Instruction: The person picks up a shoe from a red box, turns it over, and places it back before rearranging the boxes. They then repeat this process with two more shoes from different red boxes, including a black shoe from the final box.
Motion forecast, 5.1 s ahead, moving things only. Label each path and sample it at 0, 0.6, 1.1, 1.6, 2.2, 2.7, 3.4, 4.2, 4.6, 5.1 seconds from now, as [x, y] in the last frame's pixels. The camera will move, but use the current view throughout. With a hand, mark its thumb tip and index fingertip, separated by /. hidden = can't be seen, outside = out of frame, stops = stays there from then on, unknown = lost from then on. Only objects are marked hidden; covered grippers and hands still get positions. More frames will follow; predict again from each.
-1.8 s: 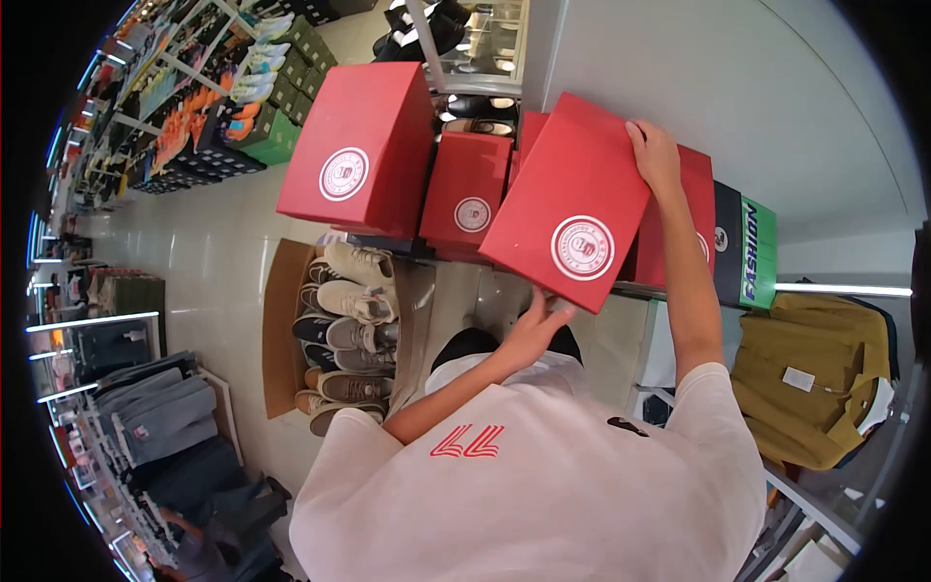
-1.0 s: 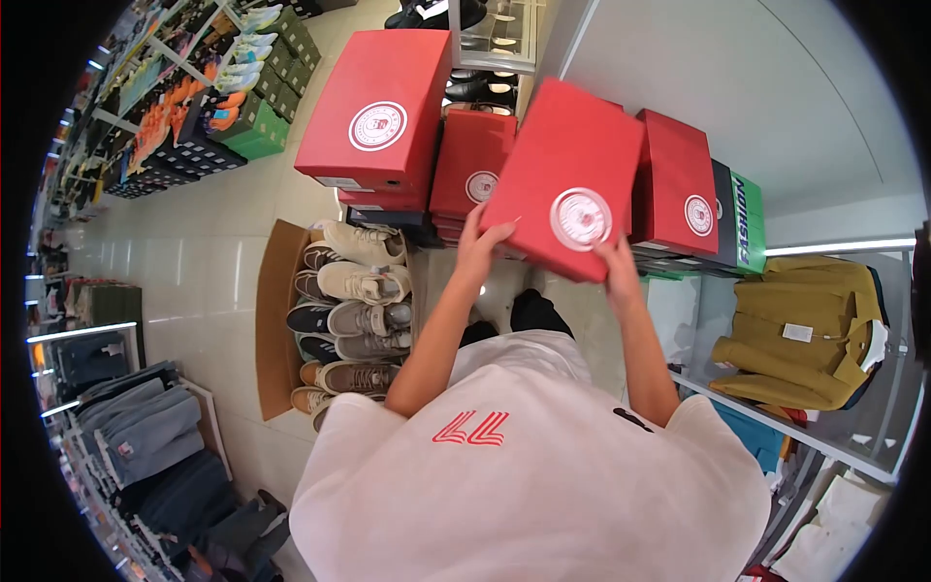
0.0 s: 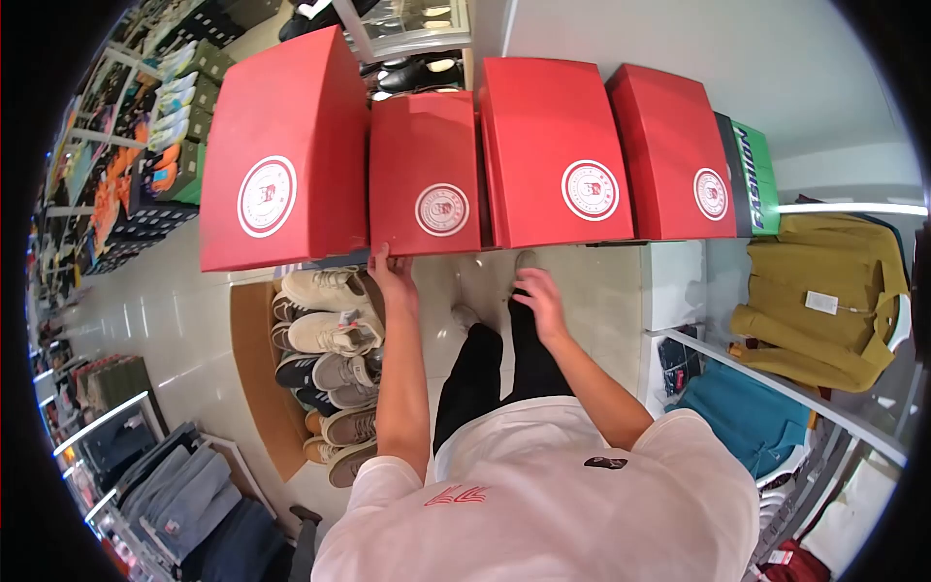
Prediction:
red shoe box with round logo: [673, 153] [673, 153] [672, 154] [677, 203] [618, 155] [426, 183] [424, 158] [385, 71] stops
red shoe box with white interior: [337, 196] [337, 196] [337, 196] [337, 196] [337, 196] [337, 196] [337, 196] [288, 271] [485, 328] [565, 199]
red shoe box lid with round logo: [272, 157] [272, 157] [272, 157] [272, 157] [272, 157] [272, 157] [272, 157] [271, 155] [461, 171] [555, 117]
left hand: [386, 243]/[376, 245] [470, 244]/[482, 247] [676, 256]/[632, 224] [661, 276]/[615, 248] [523, 352]/[466, 265] [359, 294]/[366, 283] [363, 241]/[355, 252] [222, 254]/[248, 236] [251, 242]/[296, 195] [438, 64]/[455, 78]
right hand: [533, 279]/[528, 270] [703, 217]/[682, 222] [723, 216]/[725, 217] [722, 283]/[703, 269] [674, 350]/[668, 271] [496, 302]/[511, 254] [471, 258]/[464, 254] [289, 229]/[343, 186] [694, 204]/[638, 161] [676, 185]/[661, 167]

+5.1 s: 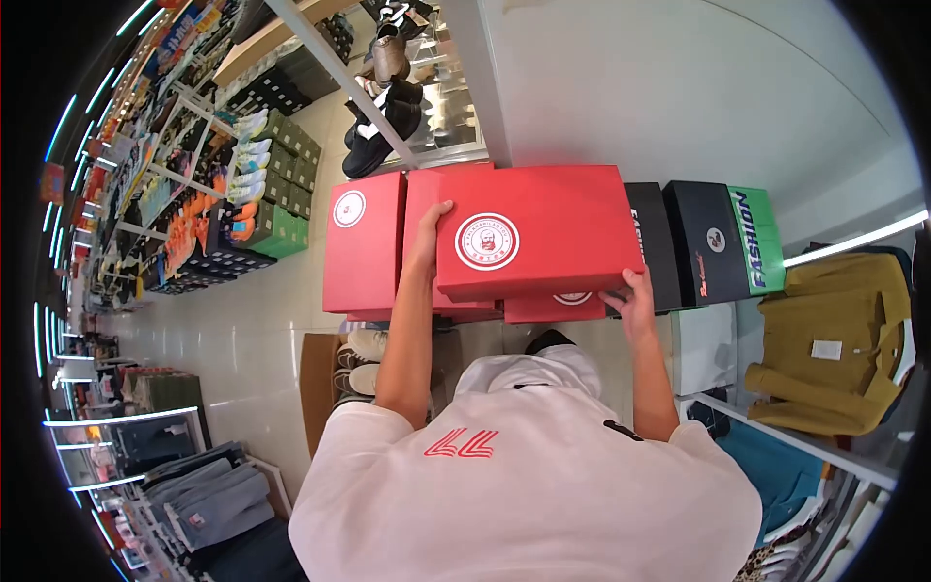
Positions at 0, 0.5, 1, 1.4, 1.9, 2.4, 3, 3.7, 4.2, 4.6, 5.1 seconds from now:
red shoe box with white interior: [535, 291] [542, 282] [537, 233] stops
red shoe box lid with round logo: [535, 228] [537, 224] [526, 143] stops
black sneaker: hidden hidden [534, 200] [523, 202] [531, 188] [518, 206] [554, 225] [634, 215] [630, 230] [629, 229] [552, 219]
black sneaker with white stuffing: hidden hidden [543, 258] [543, 258] [543, 258] [543, 258] [543, 258] [554, 255] [541, 263] [552, 261] [524, 255]
left hand: [449, 201]/[465, 206] [437, 235]/[433, 231] [439, 147]/[433, 152] [475, 208]/[466, 193] [459, 204]/[449, 183] [442, 213]/[452, 181] [491, 193]/[499, 173] [534, 243]/[511, 222] [548, 239]/[513, 212] [555, 259]/[535, 222] [525, 197]/[489, 148]
right hand: [627, 271]/[625, 255] [643, 245]/[648, 215] [612, 142]/[625, 135] [578, 209]/[573, 165] [584, 191]/[580, 153] [593, 203]/[579, 209] [554, 212]/[559, 205] [672, 161]/[648, 166] [660, 177]/[635, 172] [661, 174]/[634, 168] [563, 180]/[577, 208]

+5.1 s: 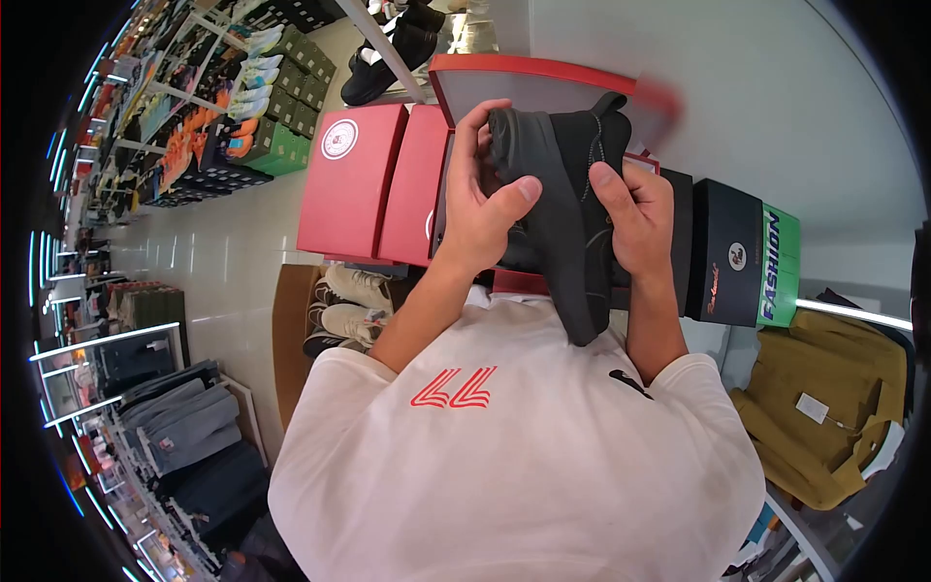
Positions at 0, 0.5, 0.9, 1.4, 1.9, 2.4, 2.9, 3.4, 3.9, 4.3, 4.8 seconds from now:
black sneaker: [567, 211] [694, 206] [694, 212] [695, 209] [705, 208] [643, 193] [572, 188] [556, 174] [553, 160] [589, 135] [596, 132]
black sneaker with white stuffing: [521, 250] [560, 244] [561, 247] [557, 246] [557, 248] [557, 267] [557, 267] [557, 267] [561, 248] [562, 238] [558, 236]
left hand: [537, 178]/[503, 98] [546, 266]/[533, 206] [536, 284]/[558, 230] [531, 280]/[557, 245] [536, 279]/[553, 248] [556, 283]/[556, 182] [488, 179]/[521, 183] [474, 159]/[485, 153] [517, 213]/[493, 199] [542, 259]/[529, 188] [580, 236]/[568, 187]
right hand: [595, 165]/[603, 202] [769, 181]/[744, 152] [766, 187]/[740, 162] [767, 184]/[742, 159] [779, 189]/[755, 160] [733, 177]/[703, 146] [606, 213]/[636, 172] [588, 210]/[624, 173] [601, 186]/[618, 156] [625, 163]/[641, 150] [632, 160]/[648, 150]

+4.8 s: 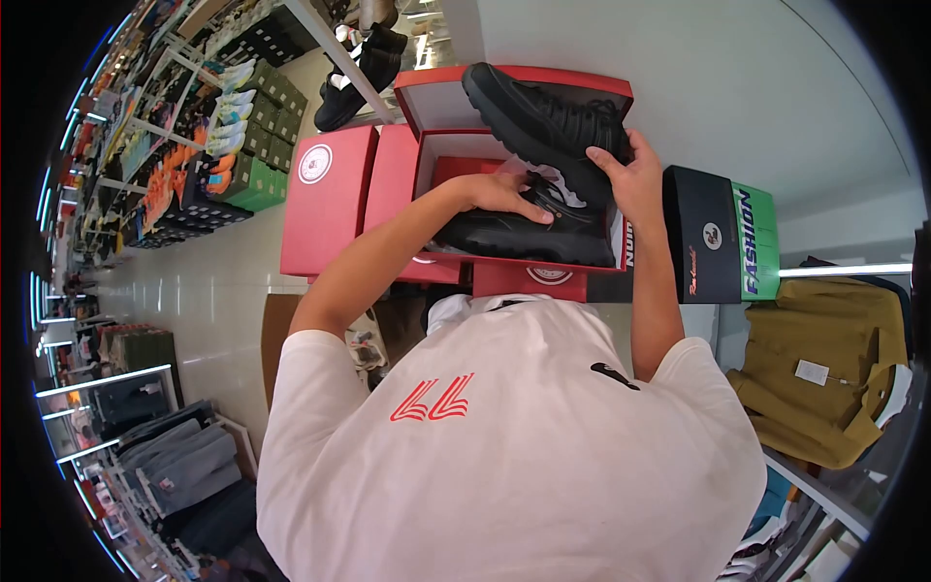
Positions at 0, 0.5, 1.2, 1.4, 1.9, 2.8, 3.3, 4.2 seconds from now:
red shoe box with white interior: [521, 198] [521, 198] [521, 198] [521, 198] [519, 229] stops
black sneaker: [553, 127] [571, 99] [578, 105] [577, 100] [653, 98] [521, 184] [530, 187] [494, 193]
black sneaker with white stuffing: [527, 227] [531, 229] [524, 242] [520, 244] [515, 260] [515, 260] [517, 263] [507, 259]
white tissue wrapping: [527, 172] [530, 155] [538, 182] [538, 182] [555, 194] hidden hidden hidden
left hand: [549, 227]/[534, 186] [553, 251]/[556, 183] [539, 269]/[553, 228] [546, 233]/[534, 179] [521, 218]/[518, 198] [420, 160]/[447, 168] [484, 304]/[483, 229] [529, 283]/[513, 236]
right hand: [589, 148]/[604, 137] [620, 116]/[632, 112] [628, 127]/[641, 118] [630, 120]/[644, 111] [677, 132]/[646, 102] [571, 208]/[564, 161] [554, 157]/[558, 151] [505, 175]/[491, 141]

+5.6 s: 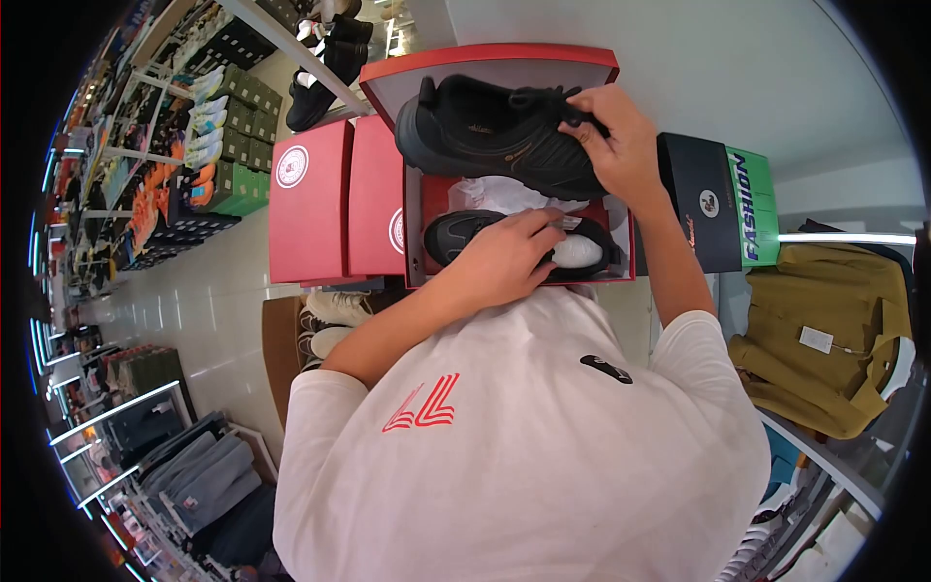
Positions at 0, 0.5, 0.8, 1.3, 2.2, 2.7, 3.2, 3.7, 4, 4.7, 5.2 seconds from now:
black sneaker: [506, 137] [501, 182] [503, 183] [504, 184] [502, 185] [504, 173] [519, 179] stops
left hand: [551, 267]/[563, 237] [546, 277]/[549, 228] [520, 277]/[518, 217] [522, 271]/[536, 237] [425, 171]/[438, 145] [445, 158]/[442, 140] [458, 214]/[463, 159] [444, 203]/[482, 160] [455, 206]/[485, 165] [506, 261]/[502, 189] [512, 259]/[515, 193]
right hand: [562, 126]/[569, 107] [540, 177]/[536, 162] [528, 209]/[513, 166] [538, 190]/[511, 163] [553, 184]/[526, 164] [561, 206]/[515, 147] [549, 247]/[553, 220] [533, 272]/[557, 260] [540, 265]/[569, 256] [538, 269]/[563, 257] [584, 182]/[585, 163]

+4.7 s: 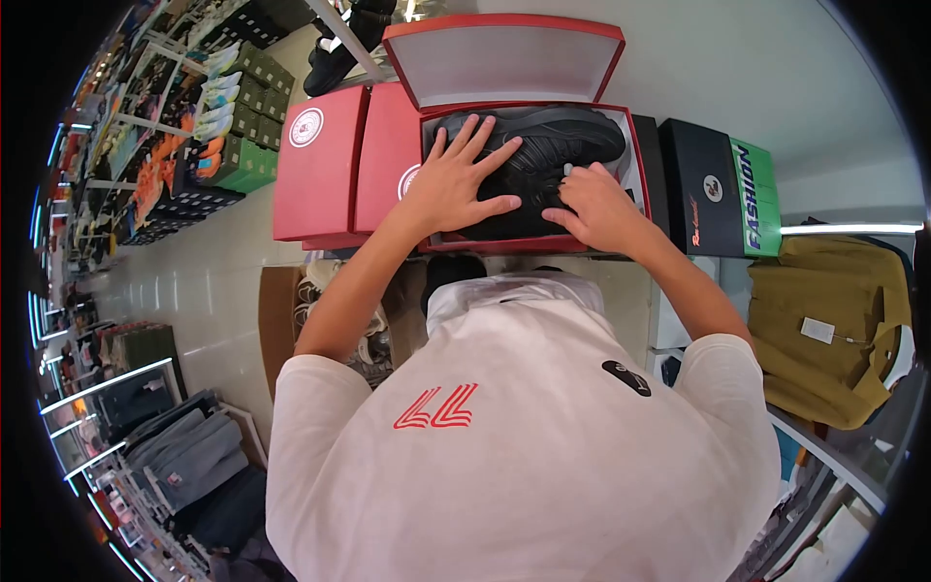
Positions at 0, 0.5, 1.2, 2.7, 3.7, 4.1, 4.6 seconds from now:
black sneaker: [535, 143] [535, 137] [523, 130] [520, 127] [528, 123] [532, 112] [532, 112]
black sneaker with white stuffing: [527, 208] [538, 204] [547, 198] [530, 200] [533, 202] [524, 194] [528, 183]
left hand: [516, 210]/[515, 141] [521, 210]/[527, 147] [520, 203]/[518, 176] [520, 222]/[478, 175] [509, 217]/[492, 177] [485, 176]/[472, 170] [470, 169]/[450, 143]
right hand: [548, 220]/[572, 211] [593, 142]/[595, 125] [592, 136]/[593, 97] [492, 143]/[493, 95] [483, 147]/[458, 129] [543, 200]/[573, 193] [585, 177]/[590, 180]

